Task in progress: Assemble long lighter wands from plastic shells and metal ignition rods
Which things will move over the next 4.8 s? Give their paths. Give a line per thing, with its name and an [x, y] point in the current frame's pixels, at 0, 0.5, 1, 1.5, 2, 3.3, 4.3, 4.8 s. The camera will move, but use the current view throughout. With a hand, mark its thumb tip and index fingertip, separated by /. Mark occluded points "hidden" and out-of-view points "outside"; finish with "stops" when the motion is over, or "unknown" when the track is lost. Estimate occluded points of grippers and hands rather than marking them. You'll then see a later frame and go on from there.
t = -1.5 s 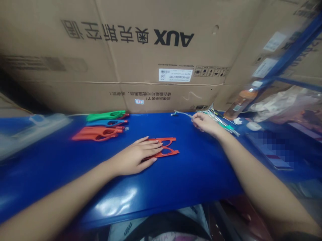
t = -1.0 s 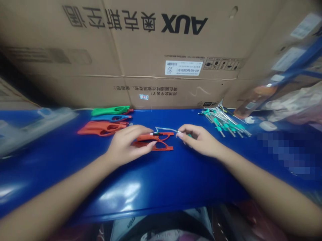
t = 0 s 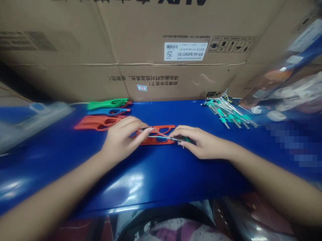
red lighter shell half, open side up: [155, 141] [155, 141] [158, 144] [160, 147] [154, 144] [156, 143] stops
metal ignition rod with green tip and wires: [175, 139] [177, 146] [174, 145] [174, 138] [177, 130] [175, 135] [177, 145] [177, 144]
left hand: [150, 129]/[149, 131] [165, 147]/[166, 143] [165, 146]/[165, 144] [160, 142]/[162, 139] [155, 139]/[157, 117] [151, 138]/[155, 138] [153, 141]/[156, 143] [154, 142]/[156, 144]
right hand: [180, 142]/[167, 141] [174, 152]/[169, 139] [174, 150]/[169, 144] [178, 140]/[170, 138] [182, 133]/[176, 132] [179, 137]/[178, 137] [178, 145]/[181, 147] [179, 145]/[179, 144]

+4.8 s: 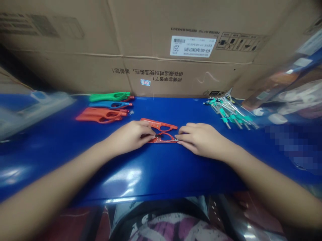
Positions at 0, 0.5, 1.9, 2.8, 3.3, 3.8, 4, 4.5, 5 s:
red lighter shell half, open side up: [158, 139] [161, 142] [163, 145] [159, 142] [165, 142] stops
metal ignition rod with green tip and wires: [178, 141] [182, 143] [195, 143] [195, 141] [198, 141] [198, 141] [198, 142] [196, 142] [195, 141]
small green plastic trigger: hidden hidden hidden hidden hidden [226, 109] [225, 106] [191, 126] [189, 124]
left hand: [155, 137]/[157, 139] [158, 140]/[160, 141] [162, 142]/[165, 143] [162, 145]/[165, 141] [161, 145]/[169, 139] [161, 144]/[168, 140] [161, 145]/[167, 140] stops
right hand: [180, 141]/[179, 141] [179, 140]/[183, 142] [171, 141]/[175, 144] [173, 138]/[172, 137] [210, 108]/[211, 104] [224, 114]/[223, 113] [221, 111]/[221, 109] [188, 131]/[193, 128] [189, 126]/[186, 124]

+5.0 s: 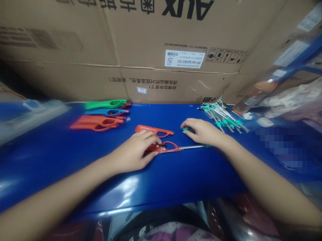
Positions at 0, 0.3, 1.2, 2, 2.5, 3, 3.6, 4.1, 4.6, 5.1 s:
red lighter shell half, open side up: [161, 148] [161, 148] [157, 148] [156, 148] [156, 148] [156, 148] [155, 149] [156, 148] [154, 149] [153, 150]
metal ignition rod with green tip and wires: [191, 147] [189, 147] hidden hidden hidden hidden hidden hidden hidden [186, 143]
small green plastic trigger: [185, 130] [175, 137] [168, 146] [167, 146] [166, 145] [166, 146] [166, 146] [166, 145] [166, 149] [164, 149]
right hand: [184, 132]/[182, 130] [176, 134]/[177, 133] [173, 146]/[174, 148] [174, 147]/[175, 150] [173, 148]/[176, 151] [174, 147]/[175, 151] [173, 147]/[175, 151] [174, 147]/[174, 151] [171, 152]/[167, 151] [173, 150]/[168, 151]

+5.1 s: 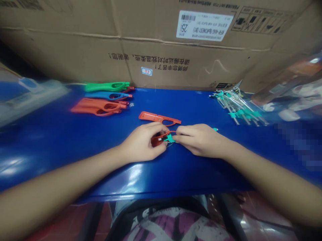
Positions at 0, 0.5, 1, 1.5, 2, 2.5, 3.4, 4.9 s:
left hand: [165, 143]/[169, 138] [168, 140]/[172, 136] [163, 143]/[173, 140] [172, 140]/[173, 136] [168, 137]/[170, 132] [165, 132]/[169, 126] [165, 133]/[171, 129] [164, 136]/[166, 131]
right hand: [180, 141]/[175, 141] [178, 142]/[175, 140] [173, 142]/[176, 141] [176, 142]/[174, 140] [180, 142]/[177, 138] [179, 136]/[178, 134] [176, 139]/[176, 140] [177, 138]/[175, 133]

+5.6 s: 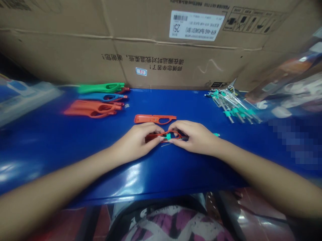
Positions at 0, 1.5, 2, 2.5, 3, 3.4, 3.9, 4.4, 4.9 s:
metal ignition rod with green tip and wires: [196, 137] [196, 133] [199, 135] [204, 134] [204, 134] [204, 134] [204, 134] hidden hidden
small metallic piezo igniter: hidden hidden [210, 104] [165, 127] [161, 122] [163, 124] [163, 134] stops
left hand: [163, 139]/[165, 135] [156, 142]/[163, 130] [159, 144]/[168, 133] [165, 135]/[174, 133] [162, 128]/[164, 131] [160, 128]/[164, 129] [162, 132]/[167, 138] stops
right hand: [171, 141]/[170, 134] [202, 108]/[205, 96] [212, 108]/[209, 107] [166, 147]/[164, 144] [172, 142]/[168, 141] [172, 140]/[173, 141] stops

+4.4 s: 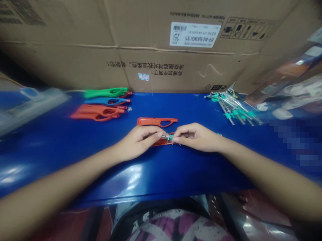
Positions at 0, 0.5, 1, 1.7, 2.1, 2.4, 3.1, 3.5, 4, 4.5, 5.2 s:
right hand: [172, 141]/[174, 145] [172, 143]/[174, 145] [172, 142]/[174, 145] [172, 142]/[175, 145] [172, 142]/[175, 146] [172, 143]/[174, 146] [172, 144]/[174, 147] [172, 136]/[176, 145] [173, 138]/[173, 139] [171, 139]/[173, 138] [170, 136]/[174, 135]

